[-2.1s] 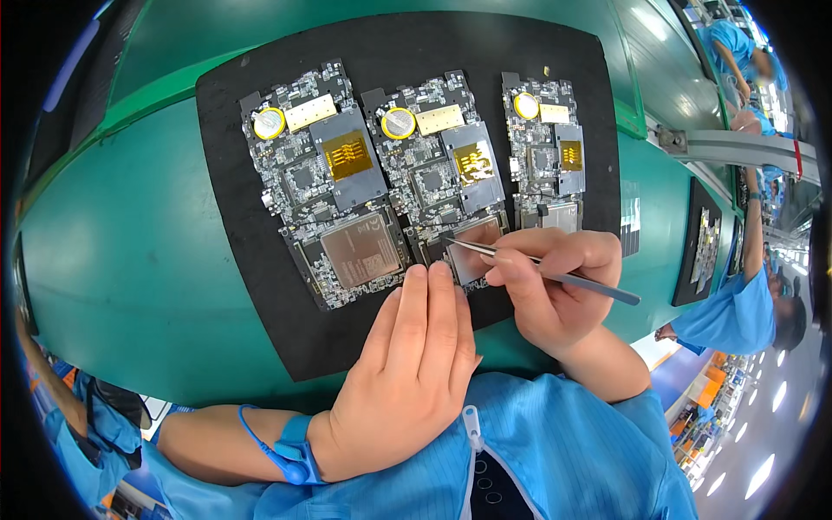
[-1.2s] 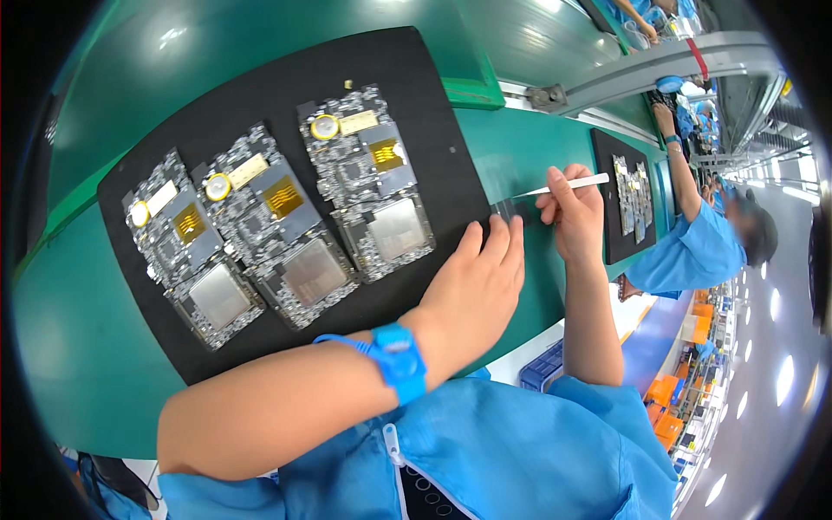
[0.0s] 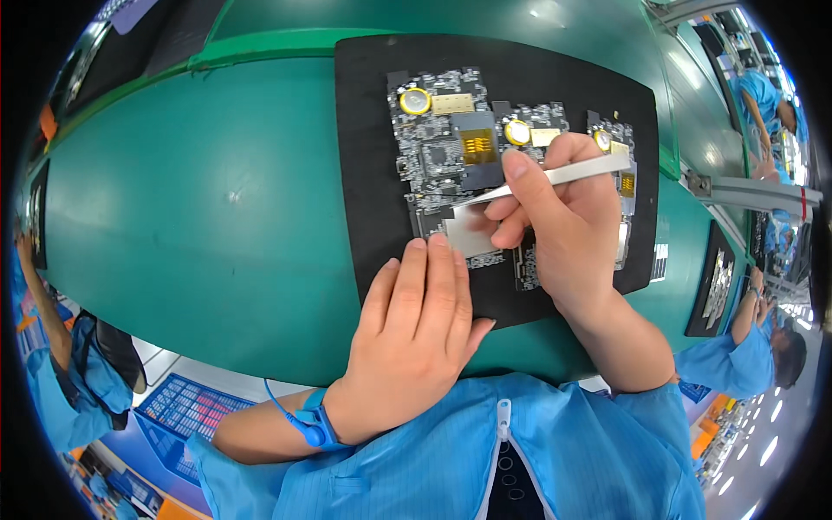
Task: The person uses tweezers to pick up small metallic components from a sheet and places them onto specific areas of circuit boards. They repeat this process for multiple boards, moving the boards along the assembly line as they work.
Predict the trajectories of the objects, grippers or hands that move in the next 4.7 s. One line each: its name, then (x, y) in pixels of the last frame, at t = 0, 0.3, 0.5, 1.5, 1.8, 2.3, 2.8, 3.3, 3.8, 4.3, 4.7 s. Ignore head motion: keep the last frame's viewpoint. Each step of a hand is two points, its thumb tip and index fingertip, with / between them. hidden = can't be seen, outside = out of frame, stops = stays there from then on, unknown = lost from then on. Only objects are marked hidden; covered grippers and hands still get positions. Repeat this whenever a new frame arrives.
metal tweezers: (546, 178) (546, 183) (546, 181) (545, 230) (550, 240) (527, 263) (700, 267) (690, 273) hidden hidden hidden
black foam tray with three circuit boards: (514, 182) (514, 182) (514, 182) (514, 182) (514, 182) (514, 182) (514, 182) (514, 182) (522, 177) (692, 305) (713, 289)
left hand: (470, 324)/(455, 259) (477, 323)/(458, 264) (478, 323)/(458, 263) (475, 305)/(473, 249) (475, 329)/(466, 269) (475, 317)/(463, 263) (344, 285)/(315, 210) (437, 256)/(438, 202) (320, 236)/(316, 198) (660, 364)/(646, 347) (710, 297)/(704, 281)
right hand: (517, 157)/(542, 159) (518, 159)/(548, 164) (516, 159)/(548, 164) (499, 207)/(536, 218) (500, 227)/(539, 241) (469, 237)/(500, 236) (710, 237)/(697, 232) (706, 245)/(690, 252) (636, 226)/(626, 207) (705, 330)/(713, 318) (721, 325)/(723, 326)

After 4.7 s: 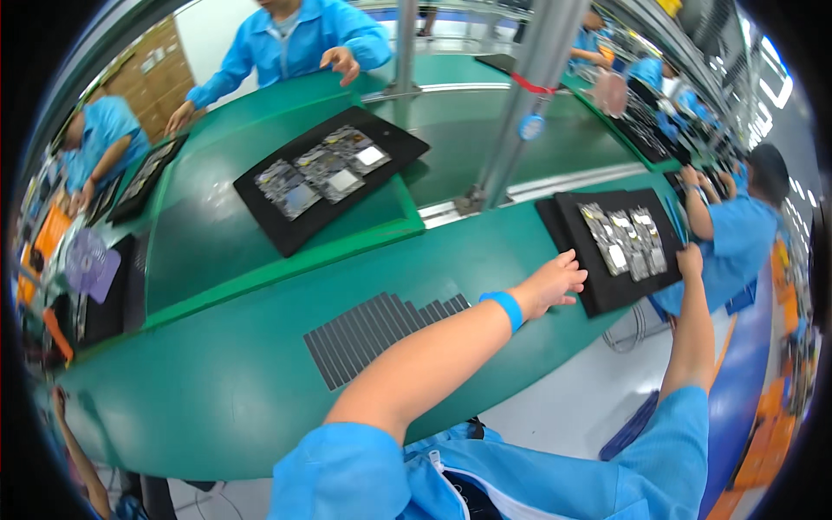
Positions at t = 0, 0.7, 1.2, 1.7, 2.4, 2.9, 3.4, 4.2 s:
metal tweezers: hidden (527, 272) (514, 275) (511, 276) (517, 270) (391, 301) stops
black foam tray with three circuit boards: (328, 173) (322, 233) (311, 324) stops
small dark square pad: hidden hidden hidden (471, 300) (478, 285) (347, 328) (348, 327) hidden
left hand: (582, 267)/(577, 258) (256, 327)/(254, 304) (434, 397)/(441, 358) (476, 351)/(476, 307) (480, 349)/(478, 304) (377, 398)/(355, 346) stops
right hand: (680, 252)/(684, 249) (539, 233)/(522, 270) (501, 268)/(516, 273) (495, 273)/(510, 274) (516, 258)/(524, 262) (380, 291)/(397, 292) (378, 293)/(396, 294) (375, 302)/(394, 297)

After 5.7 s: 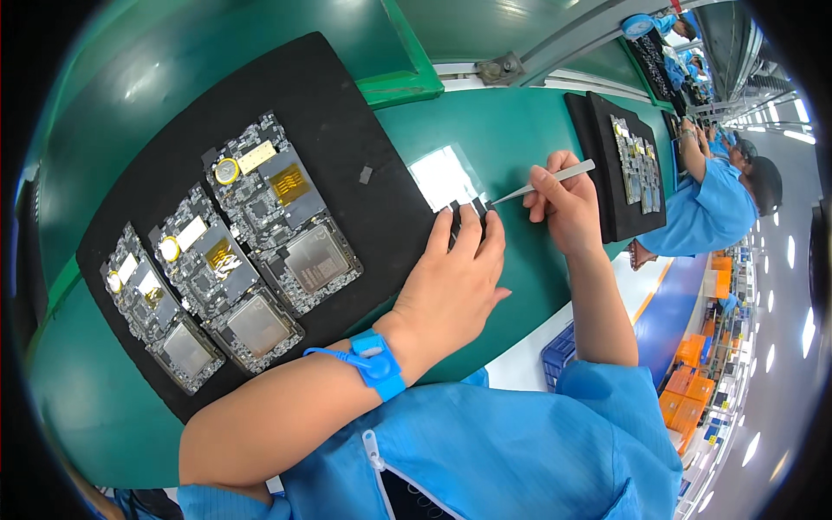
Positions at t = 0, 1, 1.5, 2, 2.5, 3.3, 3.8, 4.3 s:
metal tweezers: (543, 182) (549, 184) (548, 185) (552, 185) (487, 218) (312, 280) (315, 283) (312, 333)
small dark square pad: (489, 205) (492, 205) (492, 206) (495, 208) (410, 248) (244, 319) (243, 318) hidden
right hand: (538, 168)/(548, 172) (540, 171)/(552, 173) (539, 173)/(551, 173) (546, 173)/(558, 173) (490, 187)/(502, 197) (290, 266)/(324, 256) (292, 272)/(326, 263) (289, 328)/(313, 324)

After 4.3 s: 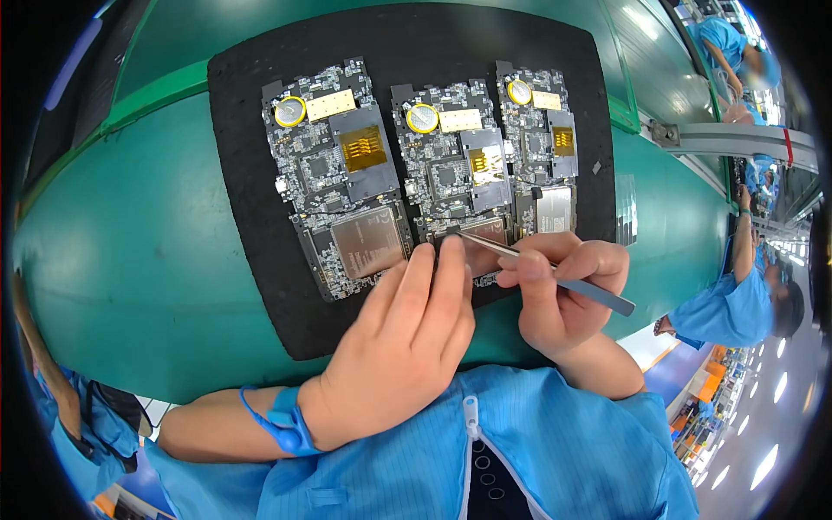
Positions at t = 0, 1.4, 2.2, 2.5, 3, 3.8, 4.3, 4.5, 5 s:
metal tweezers: (549, 272) (660, 232) (660, 240) (661, 240) (686, 255) (452, 225) (461, 220) stops
small dark square pad: hidden hidden (618, 232) (619, 233) (648, 245) (344, 231) (350, 224) stops
left hand: (449, 332)/(457, 281) (599, 304)/(618, 256) (600, 290)/(625, 241) (601, 290)/(625, 242) (580, 354)/(603, 310) (382, 330)/(368, 280) stops
right hand: (520, 259)/(552, 265) (667, 220)/(666, 226) (662, 226)/(664, 232) (663, 228)/(666, 233) (695, 239)/(693, 250) (431, 199)/(473, 206) (436, 196)/(476, 203) stops

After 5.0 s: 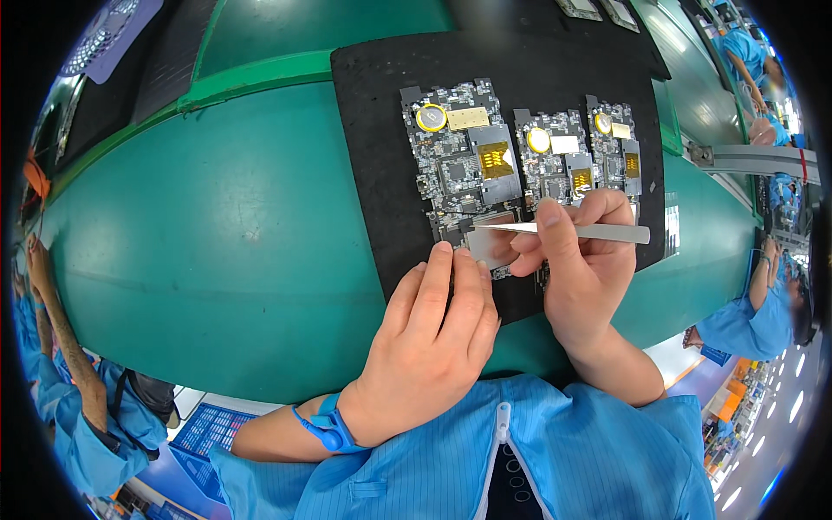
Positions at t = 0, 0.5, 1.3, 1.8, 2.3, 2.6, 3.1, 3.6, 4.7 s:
right hand: (551, 209)/(574, 216) (551, 201)/(573, 209) (561, 194)/(580, 202) (558, 197)/(577, 205) (558, 200)/(579, 208) (553, 201)/(575, 210) (546, 220)/(578, 228) (541, 222)/(563, 217) (701, 214)/(692, 194)

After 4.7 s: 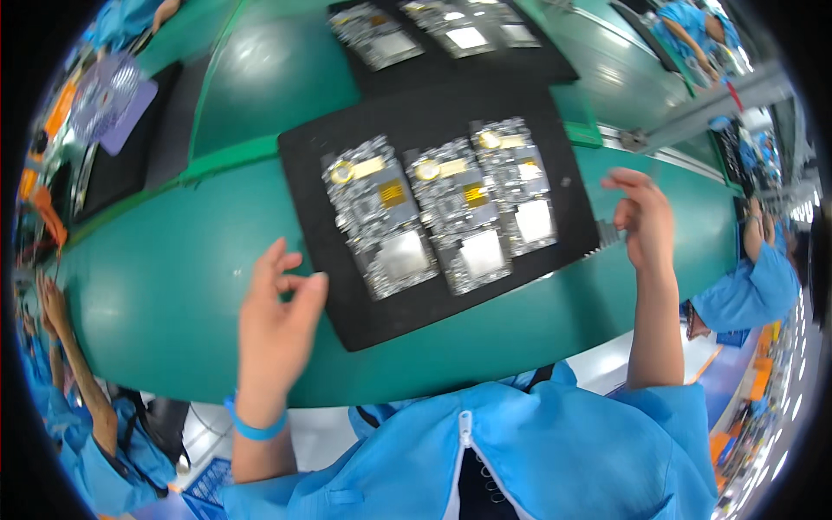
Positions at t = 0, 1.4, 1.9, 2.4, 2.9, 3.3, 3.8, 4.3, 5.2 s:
metal tweezers: hidden (652, 218) (639, 215) (639, 216) (638, 217) (650, 208) (582, 179) stops
black foam tray with three circuit boards: (449, 39) (462, 44) (452, 192) stops
small dark square pad: hidden hidden hidden (603, 224) (604, 225) (615, 207) (528, 192) stops
left hand: (310, 277)/(289, 242) (419, 95)/(415, 89) (552, 331)/(570, 292) (602, 290)/(611, 236) (603, 290)/(613, 236) (599, 304)/(611, 243) (546, 280)/(534, 219) stops
right hand: (625, 187)/(614, 173) (672, 190)/(654, 211) (637, 200)/(634, 211) (638, 205)/(636, 213) (638, 206)/(636, 213) (657, 196)/(653, 201) (582, 160)/(582, 172) stops

